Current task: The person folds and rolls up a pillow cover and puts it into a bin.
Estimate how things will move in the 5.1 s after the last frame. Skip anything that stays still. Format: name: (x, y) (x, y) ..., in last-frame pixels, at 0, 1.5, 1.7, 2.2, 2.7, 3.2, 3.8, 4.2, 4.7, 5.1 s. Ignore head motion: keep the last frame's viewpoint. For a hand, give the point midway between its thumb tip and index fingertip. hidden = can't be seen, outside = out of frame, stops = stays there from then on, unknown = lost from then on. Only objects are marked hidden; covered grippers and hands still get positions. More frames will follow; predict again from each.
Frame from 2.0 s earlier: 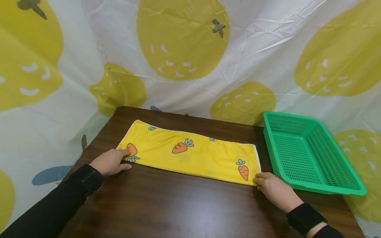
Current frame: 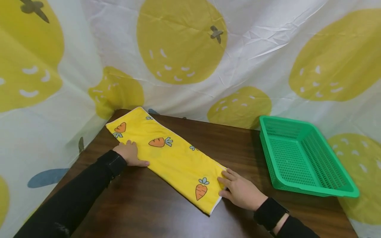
yellow carrot-print pillow cover: (169, 155) (168, 154) (169, 156) (172, 158) (171, 158) (171, 157) (170, 156) (170, 156) (172, 158) (175, 161)
left hand: (143, 152) (205, 197) (202, 198) (196, 205) (196, 200) (198, 202) (196, 198) (195, 201) (193, 204) (191, 206)

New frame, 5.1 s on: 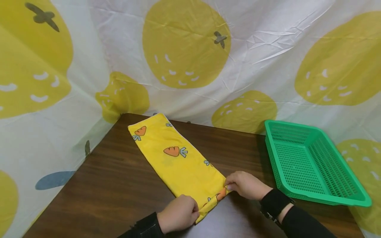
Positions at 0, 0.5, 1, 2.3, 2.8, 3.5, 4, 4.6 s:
yellow carrot-print pillow cover: (179, 165) (179, 165) (178, 164) (179, 164) (179, 165) (181, 168) (183, 171) (186, 172)
left hand: (194, 211) (188, 205) (193, 205) (191, 210) (190, 212) (191, 218) (196, 222) (193, 221)

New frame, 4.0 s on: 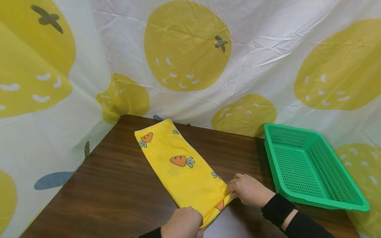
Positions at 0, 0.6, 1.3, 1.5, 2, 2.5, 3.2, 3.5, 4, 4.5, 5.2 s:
left hand: (195, 224) (192, 223) (197, 218) (199, 221) (197, 220) (192, 223) (195, 224) (193, 222) (192, 221) (193, 219) (190, 212)

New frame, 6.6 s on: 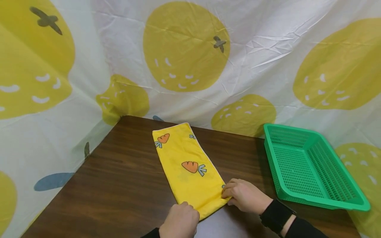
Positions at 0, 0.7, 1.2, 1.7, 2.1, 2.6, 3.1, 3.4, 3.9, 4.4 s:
yellow carrot-print pillow cover: (188, 171) (188, 172) (190, 172) (189, 172) (189, 172) (190, 173) (191, 171) (196, 172) stops

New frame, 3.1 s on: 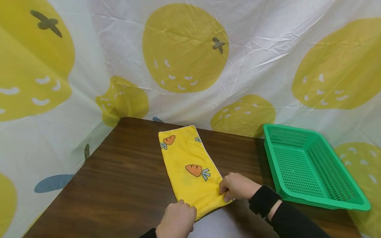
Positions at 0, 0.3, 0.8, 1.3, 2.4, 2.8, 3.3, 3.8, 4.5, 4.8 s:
yellow carrot-print pillow cover: (190, 172) (196, 172) (195, 172) (196, 172) (195, 171) (195, 171) (196, 170) (199, 171) (202, 171) (205, 171)
left hand: (186, 215) (184, 212) (183, 212) (182, 212) (181, 204) (181, 203) (182, 210) (180, 204) (177, 194) (178, 191)
right hand: (218, 193) (220, 195) (221, 201) (219, 196) (217, 194) (217, 194) (218, 193) (219, 196) (217, 203) (216, 199)

